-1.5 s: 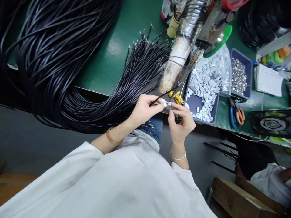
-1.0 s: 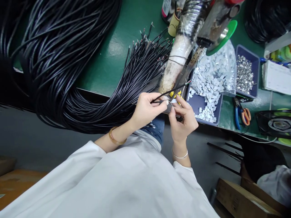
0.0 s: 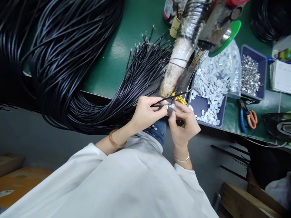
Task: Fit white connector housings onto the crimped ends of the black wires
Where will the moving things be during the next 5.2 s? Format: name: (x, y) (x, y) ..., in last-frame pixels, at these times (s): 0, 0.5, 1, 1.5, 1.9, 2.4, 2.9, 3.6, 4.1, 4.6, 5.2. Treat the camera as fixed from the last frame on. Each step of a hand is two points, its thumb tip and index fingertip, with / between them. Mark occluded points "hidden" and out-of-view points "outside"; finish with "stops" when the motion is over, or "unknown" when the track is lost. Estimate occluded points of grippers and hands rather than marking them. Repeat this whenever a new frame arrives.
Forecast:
black wire: (164, 99) (164, 100) (163, 102) (179, 139) (151, 116) (152, 111) (157, 116) (156, 110) (157, 109) (157, 105) (158, 106)
white connector housing: hidden hidden hidden hidden (200, 111) (190, 110) (171, 108) (172, 108) (172, 106) (174, 103) (173, 106)
left hand: (167, 107)/(168, 108) (167, 108)/(168, 110) (166, 110)/(167, 112) (187, 145)/(190, 141) (159, 116)/(165, 109) (168, 113)/(164, 112) (172, 115)/(168, 117) (170, 112)/(167, 114) (170, 109)/(169, 110) (169, 105)/(170, 106) (169, 108)/(169, 109)
right hand: (172, 113)/(172, 114) (172, 111)/(171, 110) (175, 115)/(175, 113) (206, 113)/(207, 115) (201, 112)/(201, 113) (195, 111)/(196, 115) (172, 115)/(171, 115) (175, 115)/(176, 116) (171, 114)/(171, 116) (171, 112)/(171, 112) (172, 112)/(172, 110)

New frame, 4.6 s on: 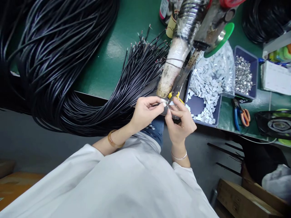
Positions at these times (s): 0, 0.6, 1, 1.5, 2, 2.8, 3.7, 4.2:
bundle of black wires: (126, 90) (126, 90) (126, 90) (126, 90) (126, 90) (126, 90) (109, 94) (118, 91)
white connector housing: (171, 103) (171, 106) (172, 104) (170, 106) (167, 110) (168, 109) hidden hidden
left hand: (167, 106)/(168, 107) (167, 108)/(167, 109) (167, 106)/(167, 107) (166, 107)/(165, 109) (164, 111)/(166, 112) (163, 110)/(167, 111) (108, 109)/(102, 90) (118, 105)/(106, 87)
right hand: (168, 112)/(169, 112) (170, 112)/(170, 110) (169, 111)/(169, 109) (170, 112)/(169, 111) (170, 111)/(172, 114) (172, 113)/(172, 114) (198, 114)/(198, 113) (208, 93)/(207, 92)

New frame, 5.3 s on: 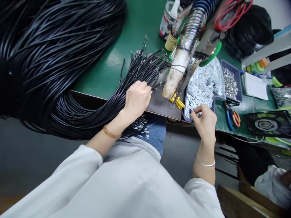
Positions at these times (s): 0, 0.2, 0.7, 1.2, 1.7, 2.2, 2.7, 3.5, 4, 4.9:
black wire: (154, 88) (135, 85) (139, 78) (155, 117) (154, 119) (155, 118) (155, 117) (150, 116) (152, 113) (154, 112)
white connector housing: hidden (200, 113) (197, 111) (175, 112) (167, 113) (167, 112) (174, 112) (170, 112) (166, 110) (169, 108)
left hand: (151, 90)/(150, 93) (135, 86)/(138, 89) (145, 89)/(148, 93) (171, 117)/(169, 118) (174, 119)/(166, 126) (174, 115)/(166, 123) (173, 120)/(170, 121) (172, 117)/(167, 117) (173, 111)/(169, 114) (171, 108)/(169, 111)
right hand: (194, 112)/(196, 114) (202, 112)/(204, 114) (202, 110)/(205, 114) (181, 116)/(181, 115) (173, 116)/(173, 116) (173, 116)/(172, 114) (182, 117)/(179, 117) (176, 119)/(177, 118) (172, 116)/(173, 116) (172, 114)/(174, 115)

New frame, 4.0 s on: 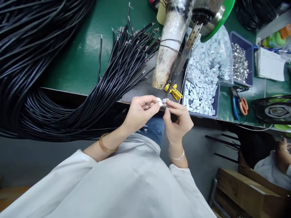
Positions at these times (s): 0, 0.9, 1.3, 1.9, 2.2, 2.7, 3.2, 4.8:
black wire: (150, 105) (152, 104) (152, 102) (153, 103) (154, 102) (153, 103) (154, 104) (153, 122)
white connector housing: (165, 101) (168, 99) (170, 97) (169, 100) (169, 99) (170, 101) (170, 103) (167, 120)
right hand: (167, 110)/(167, 111) (167, 108)/(168, 109) (167, 106)/(168, 105) (168, 108)/(169, 109) (168, 107)/(168, 105) (167, 107)/(169, 106) (170, 105)/(170, 104) unknown

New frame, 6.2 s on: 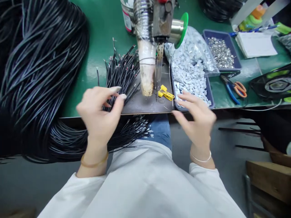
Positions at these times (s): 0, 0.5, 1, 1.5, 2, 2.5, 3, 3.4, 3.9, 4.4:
black wire: hidden (109, 79) (153, 122) (145, 116) (148, 115) (148, 117) (147, 118) (148, 114) (146, 112) (145, 109)
white connector housing: hidden hidden hidden (181, 93) (163, 105) (159, 108) (157, 109) (167, 107) (162, 110) (158, 104)

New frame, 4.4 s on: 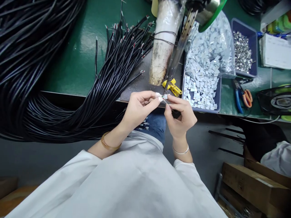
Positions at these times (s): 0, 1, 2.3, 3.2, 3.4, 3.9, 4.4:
black wire: hidden hidden hidden (133, 78) (132, 74) (151, 121) (146, 110)
white connector housing: hidden hidden hidden hidden hidden (192, 91) (188, 105)
left hand: (166, 100)/(163, 102) (162, 94)/(162, 98) (161, 99)/(161, 103) (151, 97)/(153, 97) (140, 71)/(135, 72) (164, 123)/(169, 122) (161, 104)/(161, 103)
right hand: (167, 107)/(166, 107) (168, 100)/(167, 99) (167, 102)/(167, 101) (221, 119)/(237, 120) (198, 108)/(201, 112) (192, 91)/(194, 93) (192, 100)/(196, 105)

